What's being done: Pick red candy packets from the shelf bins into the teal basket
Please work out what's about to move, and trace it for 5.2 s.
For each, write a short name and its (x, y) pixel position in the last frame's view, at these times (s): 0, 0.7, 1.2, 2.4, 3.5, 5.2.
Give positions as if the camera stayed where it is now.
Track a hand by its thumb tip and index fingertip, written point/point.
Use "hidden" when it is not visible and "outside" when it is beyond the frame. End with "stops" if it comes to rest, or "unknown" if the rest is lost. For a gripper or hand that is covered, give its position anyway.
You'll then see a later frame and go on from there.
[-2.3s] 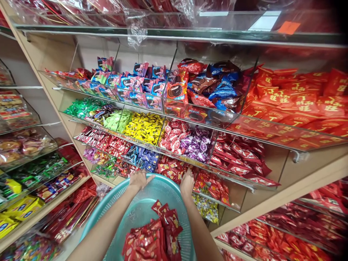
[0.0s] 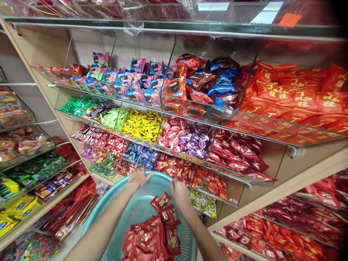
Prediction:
red candy packet: hidden hidden (174, 171) (176, 170) (170, 210) (175, 216)
right hand: (173, 182)/(173, 183) (176, 173)/(181, 169) (172, 172)/(177, 164) (181, 165)/(175, 166) (169, 208)/(165, 208) (180, 211)/(178, 216)

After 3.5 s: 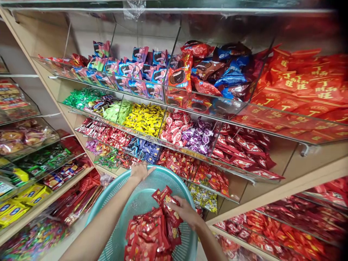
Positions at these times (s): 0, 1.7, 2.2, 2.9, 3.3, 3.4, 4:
red candy packet: (171, 204) (176, 209) hidden hidden hidden hidden hidden
right hand: (170, 202)/(166, 202) (181, 205)/(179, 209) (165, 166)/(167, 164) (175, 161)/(174, 165) (171, 169)/(171, 163) stops

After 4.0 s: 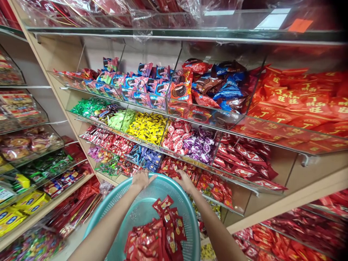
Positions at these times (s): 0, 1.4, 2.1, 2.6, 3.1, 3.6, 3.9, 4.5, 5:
red candy packet: (175, 175) (181, 174) (170, 201) (168, 203) (167, 204) (168, 202) (167, 204) hidden hidden
right hand: (174, 178)/(175, 172) (178, 177)/(178, 170) (170, 205)/(171, 197) (174, 203)/(171, 195) (171, 204)/(170, 199) (172, 203)/(173, 195) (173, 205)/(173, 199) (162, 172)/(168, 161) (164, 162)/(165, 162)

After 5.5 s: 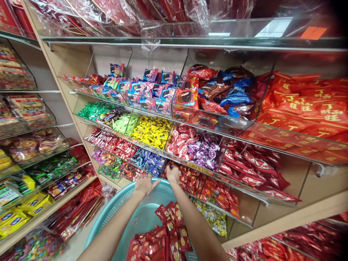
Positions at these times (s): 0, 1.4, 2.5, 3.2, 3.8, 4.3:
red candy packet: (171, 167) (179, 198) (183, 225) hidden hidden hidden
right hand: (169, 165)/(169, 166) (178, 201)/(174, 197) (183, 229)/(181, 214) (187, 260)/(182, 256) (187, 184)/(191, 175) (187, 175)/(193, 170)

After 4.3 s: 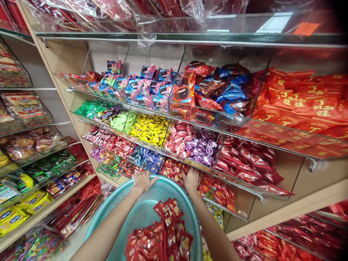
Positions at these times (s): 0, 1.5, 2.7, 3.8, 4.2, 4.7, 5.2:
bunch of red candy packets: (186, 172) (178, 180) hidden (175, 215) (175, 214) (178, 217) hidden
right hand: (184, 172)/(191, 167) (184, 178)/(183, 178) unknown

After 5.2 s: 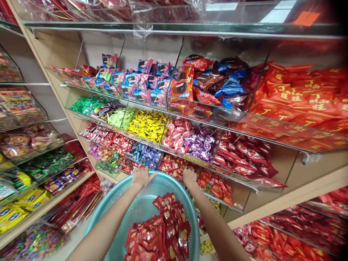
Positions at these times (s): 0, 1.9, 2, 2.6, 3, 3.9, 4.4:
red candy packet: (189, 167) hidden (188, 169) (185, 217) (181, 233) (180, 249) hidden

